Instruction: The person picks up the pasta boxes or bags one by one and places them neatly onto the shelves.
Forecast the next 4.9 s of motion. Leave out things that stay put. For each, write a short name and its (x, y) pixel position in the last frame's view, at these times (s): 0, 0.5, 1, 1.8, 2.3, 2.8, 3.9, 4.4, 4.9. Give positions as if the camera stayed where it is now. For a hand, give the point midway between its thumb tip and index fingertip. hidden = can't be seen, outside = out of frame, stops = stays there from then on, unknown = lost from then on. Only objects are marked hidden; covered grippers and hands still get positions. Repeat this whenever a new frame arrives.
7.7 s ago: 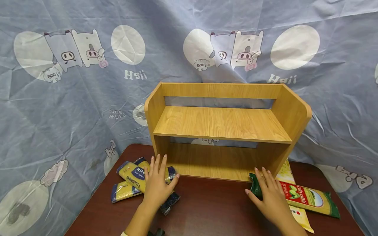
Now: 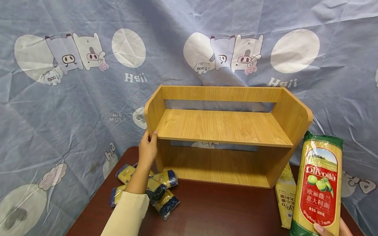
green and red Olivoila spaghetti bag: hidden hidden (326, 169) (302, 167) (288, 168) (286, 165) hidden (282, 143) (282, 142)

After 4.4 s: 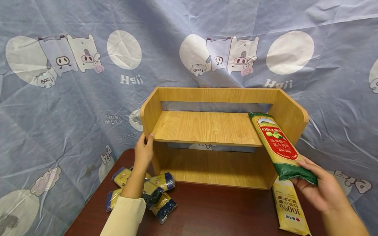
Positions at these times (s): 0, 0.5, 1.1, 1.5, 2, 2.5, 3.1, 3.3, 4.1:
green and red Olivoila spaghetti bag: (279, 144) (278, 142) (279, 143) (278, 141) (274, 135) stops
right hand: (301, 157) (300, 155) (304, 164) (301, 162) (297, 153) (290, 150) (293, 155) (296, 158) (305, 174)

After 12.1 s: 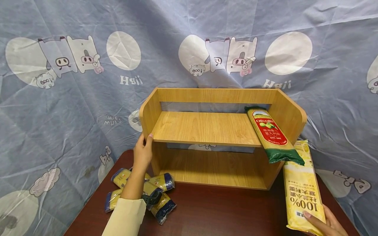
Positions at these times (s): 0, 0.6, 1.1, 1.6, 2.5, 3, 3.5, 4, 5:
yellow 100% durum wheat pasta bag: hidden (306, 177) (310, 170) (316, 165) (320, 156) (323, 151) (299, 149) (280, 150) (251, 152)

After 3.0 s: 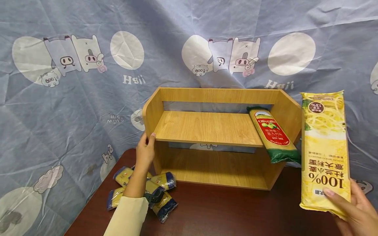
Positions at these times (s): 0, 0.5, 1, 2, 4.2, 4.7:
yellow 100% durum wheat pasta bag: (325, 151) (301, 150) (282, 151) (253, 151) (252, 147) (251, 144)
right hand: (334, 180) (313, 179) (295, 179) (267, 176) (266, 163) (268, 160)

